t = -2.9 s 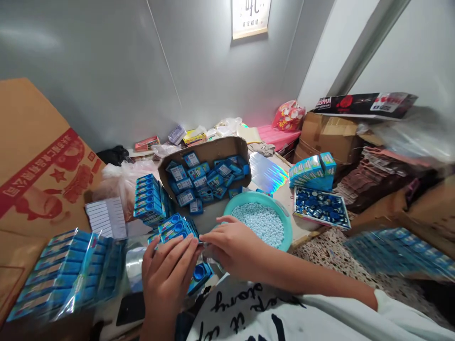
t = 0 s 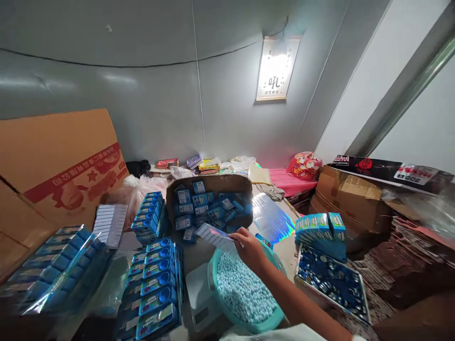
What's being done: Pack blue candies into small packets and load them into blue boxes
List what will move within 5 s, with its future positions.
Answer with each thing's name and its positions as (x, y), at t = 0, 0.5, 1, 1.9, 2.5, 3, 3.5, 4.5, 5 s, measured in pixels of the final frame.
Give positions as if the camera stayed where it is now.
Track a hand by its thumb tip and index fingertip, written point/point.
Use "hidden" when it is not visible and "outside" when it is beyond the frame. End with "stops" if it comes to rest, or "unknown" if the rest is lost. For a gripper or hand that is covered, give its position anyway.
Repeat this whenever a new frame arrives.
holographic sticker sheet: (217, 238) (142, 264) (147, 275) (133, 282) (238, 246) (238, 246) (238, 246) (227, 279) (173, 282)
holographic sticker strip: hidden hidden hidden hidden (156, 299) (162, 291) (167, 296) (159, 298) hidden
right hand: (234, 239)/(230, 240) (162, 325)/(143, 285) (184, 268)/(188, 274) (189, 266)/(180, 265) (199, 273)/(195, 256) (163, 289)/(174, 281) (179, 292)/(192, 289) (229, 261)/(233, 262) (206, 258)/(198, 246)

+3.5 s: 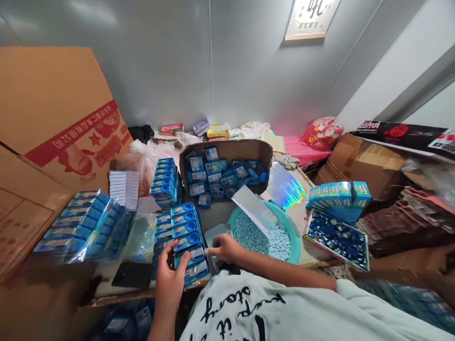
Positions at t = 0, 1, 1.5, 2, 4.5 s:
holographic sticker sheet: (255, 210) (246, 239) (212, 245) (180, 266) (242, 212)
right hand: (206, 249)/(217, 247) (249, 224)/(253, 225) (245, 224)/(234, 213) (225, 255)/(216, 226) (263, 215)/(263, 219)

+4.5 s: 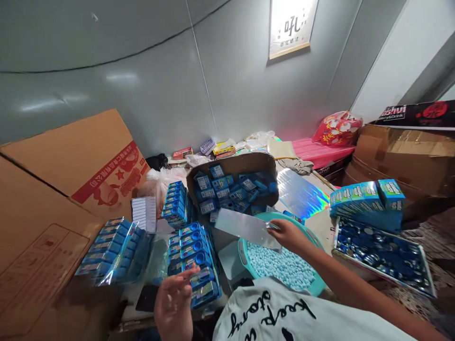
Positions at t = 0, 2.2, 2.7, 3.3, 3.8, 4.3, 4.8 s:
holographic sticker sheet: (247, 228) (263, 232) (248, 250) (262, 262) (273, 254) (262, 252) (256, 256)
holographic sticker strip: (191, 273) (195, 259) stops
right hand: (268, 230)/(269, 234) (272, 233)/(270, 224) (266, 261)/(262, 262) (277, 259)/(266, 251) (292, 244)/(281, 242) (294, 227)/(284, 230) (292, 234)/(285, 236)

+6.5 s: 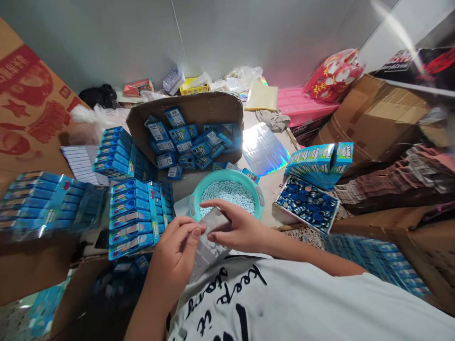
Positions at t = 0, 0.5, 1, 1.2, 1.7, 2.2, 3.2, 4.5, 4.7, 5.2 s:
holographic sticker sheet: (208, 242) (206, 249) (210, 252) (207, 254) (206, 249) (202, 244) (194, 215) (191, 198) stops
holographic sticker strip: hidden hidden hidden hidden hidden hidden (103, 212) (119, 204) stops
left hand: (198, 231)/(204, 227) (201, 238)/(201, 241) (200, 240)/(201, 245) (196, 236)/(197, 247) (201, 241)/(200, 243) (191, 234)/(195, 238) (84, 209)/(93, 207) (115, 204)/(122, 207) (119, 206)/(122, 207) (117, 206)/(113, 208)
right hand: (209, 237)/(199, 207) (209, 243)/(198, 212) (212, 252)/(196, 224) (211, 255)/(195, 226) (211, 249)/(195, 219) (211, 243)/(193, 216) (208, 197)/(208, 190) (118, 199)/(138, 195) (118, 200)/(139, 196) (153, 200)/(157, 199)

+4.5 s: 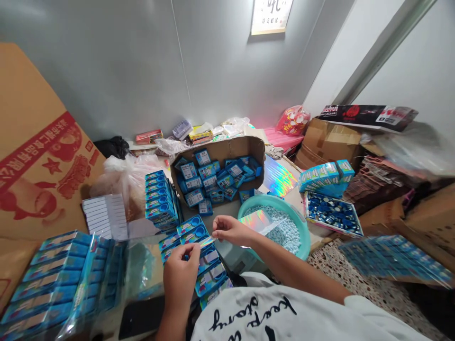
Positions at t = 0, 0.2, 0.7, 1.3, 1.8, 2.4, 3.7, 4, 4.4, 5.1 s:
holographic sticker sheet: (256, 224) (256, 224) (256, 224) (260, 240) (289, 247) (280, 246) (314, 260) (308, 258) (292, 242) (292, 220)
left hand: (198, 244)/(198, 248) (198, 246)/(196, 249) (196, 248)/(188, 252) (260, 246)/(254, 247) (267, 251)/(272, 247) (284, 261)/(279, 262) (307, 240)/(308, 225) (308, 242)/(309, 226) (315, 249)/(321, 249) (257, 264)/(245, 274)
right hand: (210, 235)/(215, 230) (208, 237)/(213, 231) (217, 235)/(220, 234) (283, 259)/(272, 238) (297, 235)/(286, 227) (290, 233)/(279, 215) (317, 221)/(312, 224) (318, 221)/(313, 224) (310, 212)/(305, 216) (288, 219)/(275, 213)

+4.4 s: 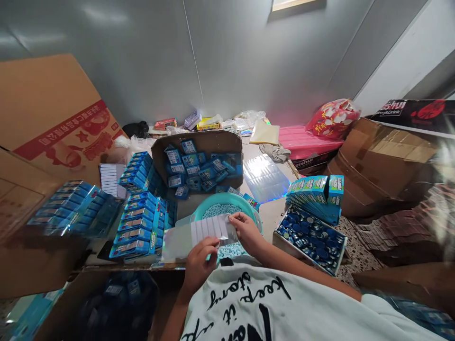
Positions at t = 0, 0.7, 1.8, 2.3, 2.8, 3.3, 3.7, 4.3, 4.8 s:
holographic sticker sheet: (199, 236) (216, 220) (209, 218) (209, 218) (207, 227) (221, 234) (223, 234) (219, 241) (217, 252)
holographic sticker strip: hidden (137, 229) (138, 200) (138, 202) (138, 202) hidden hidden hidden hidden
left hand: (214, 249)/(218, 252) (125, 230)/(120, 235) (136, 198)/(132, 187) (130, 201)/(129, 193) (141, 248)/(138, 240) (229, 233)/(234, 225) (240, 247)/(244, 233) (248, 244)/(250, 239) (244, 242)/(244, 242)
right hand: (230, 216)/(233, 221) (204, 216)/(202, 208) (146, 200)/(150, 196) (170, 207)/(173, 204) (224, 226)/(217, 219) (231, 258)/(225, 252) (244, 249)/(252, 239) (246, 250)/(249, 239) (246, 244)/(244, 242)

